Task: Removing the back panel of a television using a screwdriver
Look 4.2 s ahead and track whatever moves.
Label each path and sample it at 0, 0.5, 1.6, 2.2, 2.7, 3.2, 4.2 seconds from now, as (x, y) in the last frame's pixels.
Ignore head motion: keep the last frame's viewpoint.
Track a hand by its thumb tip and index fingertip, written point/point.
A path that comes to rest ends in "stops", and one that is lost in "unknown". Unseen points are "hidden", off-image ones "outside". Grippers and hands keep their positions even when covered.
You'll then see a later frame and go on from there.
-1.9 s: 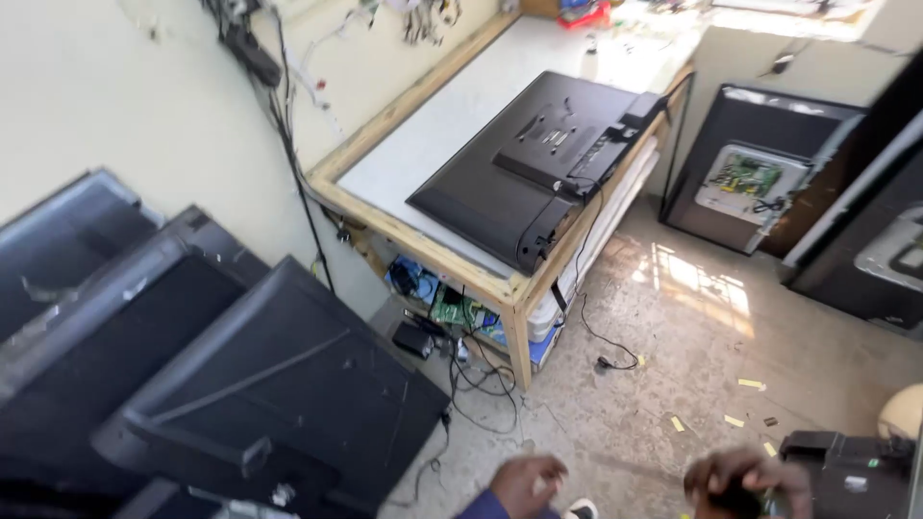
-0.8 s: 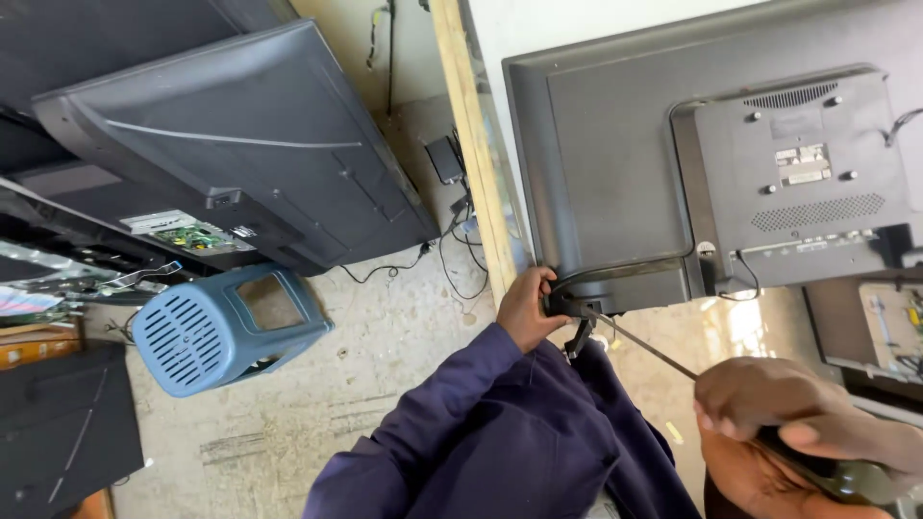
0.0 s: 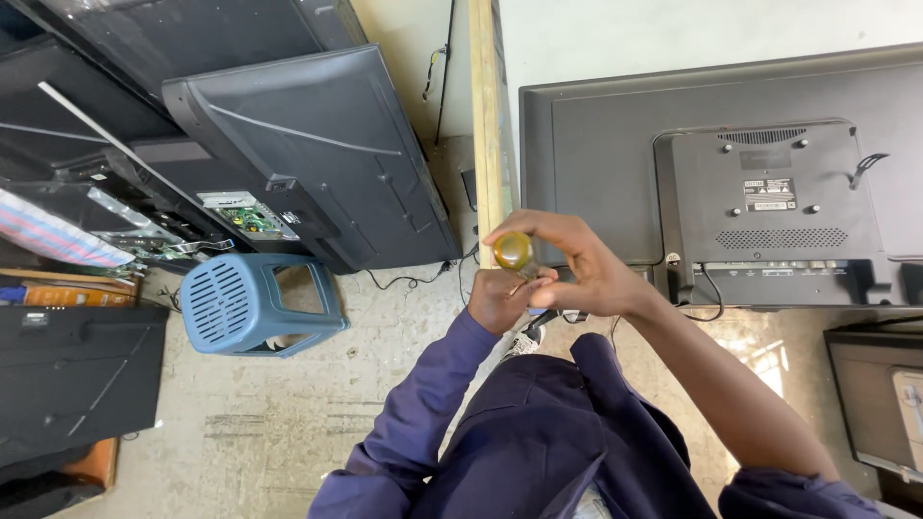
yellow and black screwdriver: (521, 259) (552, 261) (669, 218) outside (850, 202) (799, 201) (755, 163)
left hand: (563, 277)/(543, 296) (556, 285)/(560, 274) (522, 280)/(527, 258) (526, 251)/(538, 263) (636, 268)/(645, 263) (707, 244)/(702, 249) (725, 233)/(692, 238)
right hand: (534, 305)/(484, 238) (542, 278)/(525, 287) (567, 251)/(558, 237) (767, 251)/(776, 247) (768, 218)/(777, 226) (744, 225)/(749, 222) (736, 223)/(723, 194)

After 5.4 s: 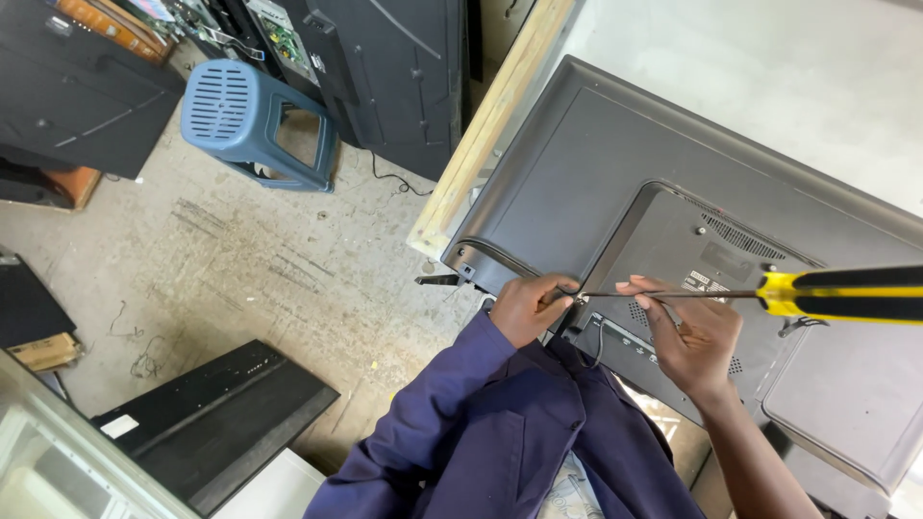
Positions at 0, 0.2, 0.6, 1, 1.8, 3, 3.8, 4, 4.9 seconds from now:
yellow and black screwdriver: (779, 293) (815, 312) (708, 329) (661, 363) (629, 374) (603, 341) (601, 358) (607, 346) (688, 424)
left hand: (569, 299)/(575, 285) (579, 298)/(581, 289) (514, 339)/(520, 348) (509, 341)/(515, 348) (561, 341)/(573, 335) (577, 339)/(563, 345) (571, 344)/(557, 346) (579, 345)/(558, 337) (549, 347)/(557, 370)
right hand: (642, 296)/(636, 290) (640, 309)/(638, 303) (617, 342)/(620, 344) (577, 359)/(579, 359) (555, 360)/(558, 366) (542, 352)/(542, 346) (558, 368)/(550, 361) (562, 357)/(563, 352) (578, 407)/(572, 402)

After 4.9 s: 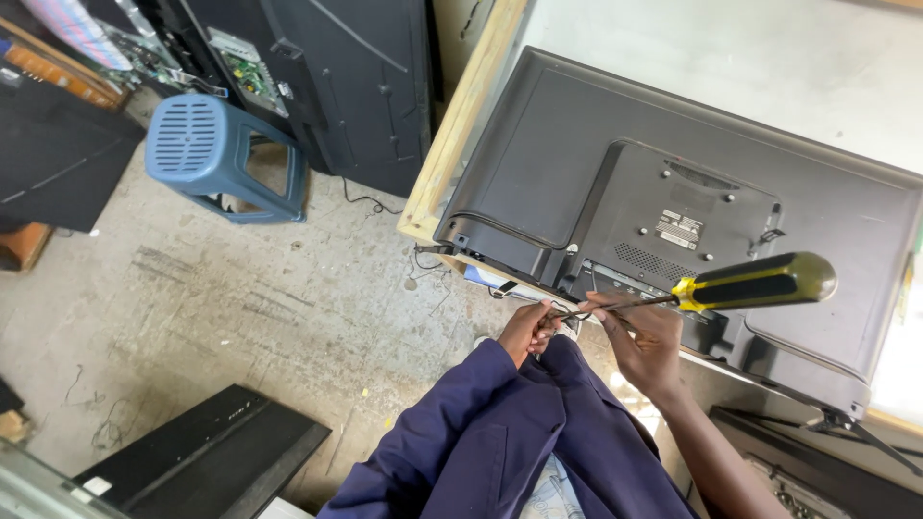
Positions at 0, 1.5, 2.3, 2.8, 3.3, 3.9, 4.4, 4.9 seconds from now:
yellow and black screwdriver: (694, 294) (841, 394) outside (903, 380) (877, 422) (878, 426) (862, 402) outside
left hand: (549, 300)/(560, 320) (727, 358)/(734, 349) (756, 371)/(736, 363) (754, 367)/(731, 359) (736, 366)/(754, 368) (745, 364)/(737, 361) (755, 373)/(737, 354) (694, 376)/(687, 369)
right hand: (593, 308)/(587, 303) (792, 366)/(792, 369) outside (848, 394)/(819, 341) (820, 385)/(804, 353) (796, 371)/(805, 351) (799, 369)/(794, 358) (823, 376)/(819, 372)

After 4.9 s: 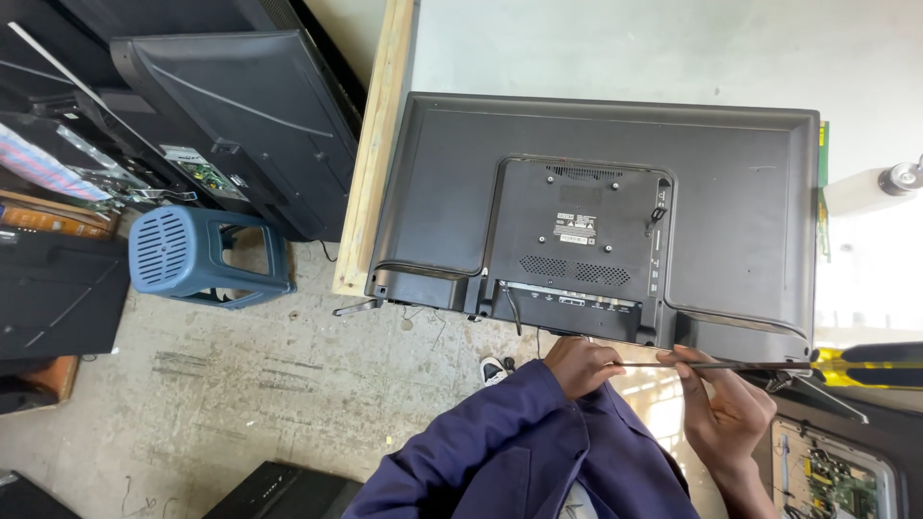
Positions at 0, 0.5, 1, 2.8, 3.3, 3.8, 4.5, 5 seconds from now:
yellow and black screwdriver: (829, 366) (755, 286) (706, 293) (532, 268) (568, 262) (543, 266) (565, 232) (591, 196)
left hand: (623, 371)/(618, 364) (491, 440)/(465, 456) (470, 452)/(467, 458) (444, 413)/(439, 422) (545, 284)/(560, 280) (549, 280)/(534, 297) (562, 269)/(551, 276) (563, 286)/(556, 268)
right hand: (680, 361)/(677, 357) (609, 287)/(613, 289) (581, 290)/(585, 292) (571, 266)/(494, 274) (599, 274)/(536, 275) (579, 252)/(500, 277) (551, 259)/(553, 272) (572, 230)/(568, 234)

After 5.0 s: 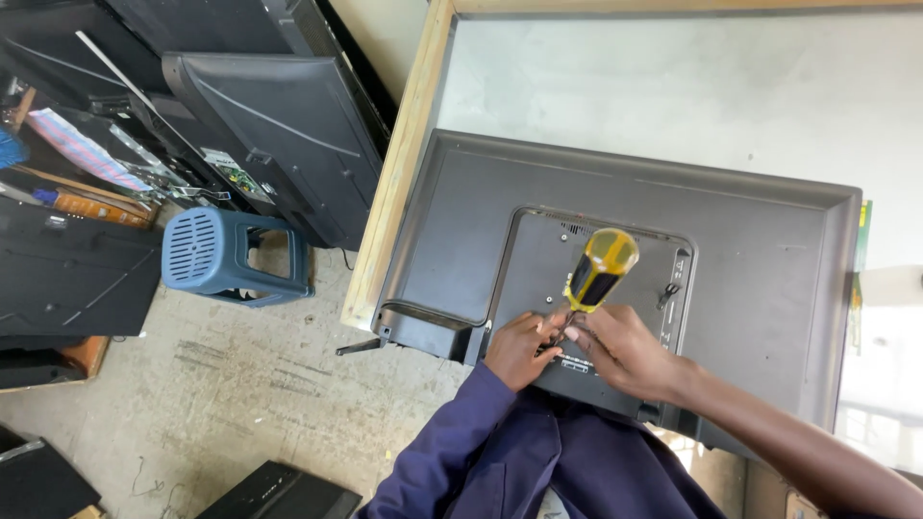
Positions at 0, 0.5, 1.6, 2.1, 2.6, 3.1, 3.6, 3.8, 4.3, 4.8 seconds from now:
yellow and black screwdriver: (586, 293) (826, 166) (854, 226) (823, 212) (788, 197) (723, 168) (738, 153) (817, 119) (776, 59) (586, 121)
left hand: (562, 351)/(557, 332) (560, 340)/(552, 343) (601, 299)/(619, 295) (706, 239)/(695, 242) (699, 233)/(710, 227) (696, 223)/(670, 218) (702, 218)/(681, 213) (668, 226)/(668, 208) (566, 209)/(563, 215) (510, 202)/(520, 202)
right hand: (563, 326)/(558, 328) (694, 219)/(686, 216) (753, 208)/(750, 202) unknown

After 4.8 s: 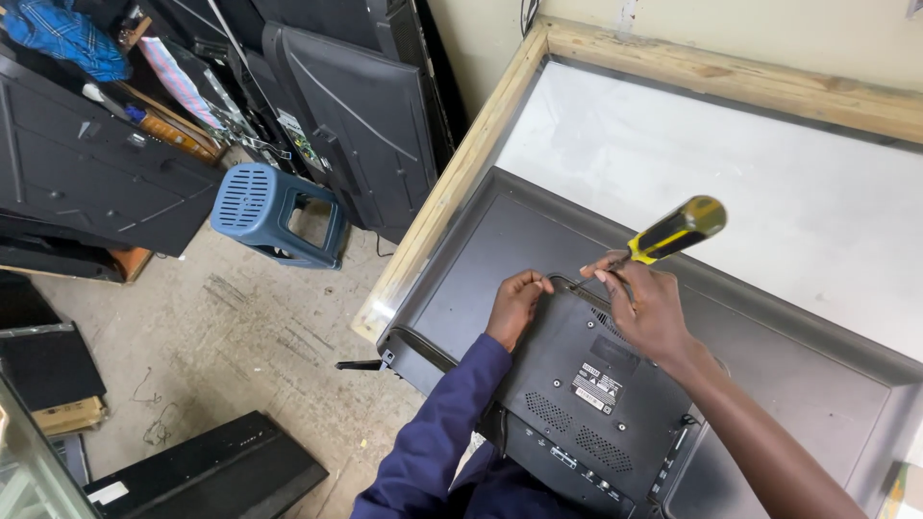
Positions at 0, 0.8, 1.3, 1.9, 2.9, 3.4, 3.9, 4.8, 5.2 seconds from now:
yellow and black screwdriver: (643, 249) (613, 252) (572, 268) (582, 243) (827, 214) (914, 430) outside (660, 472) (662, 465)
black vented TV back cover panel: (596, 395) (596, 395) (596, 395) (596, 395) (596, 395) (596, 395) (596, 395) (580, 404) (581, 406)
left hand: (544, 284)/(554, 288) (570, 288)/(567, 292) (583, 286)/(568, 287) (581, 283)/(564, 288) (535, 348)/(531, 355) unknown
right hand: (599, 271)/(594, 268) (584, 276)/(591, 185) (580, 220)/(500, 218) (578, 278)/(551, 266) (682, 295)/(665, 269) (889, 517)/(868, 500) outside outside/(629, 516) outside/(628, 514)

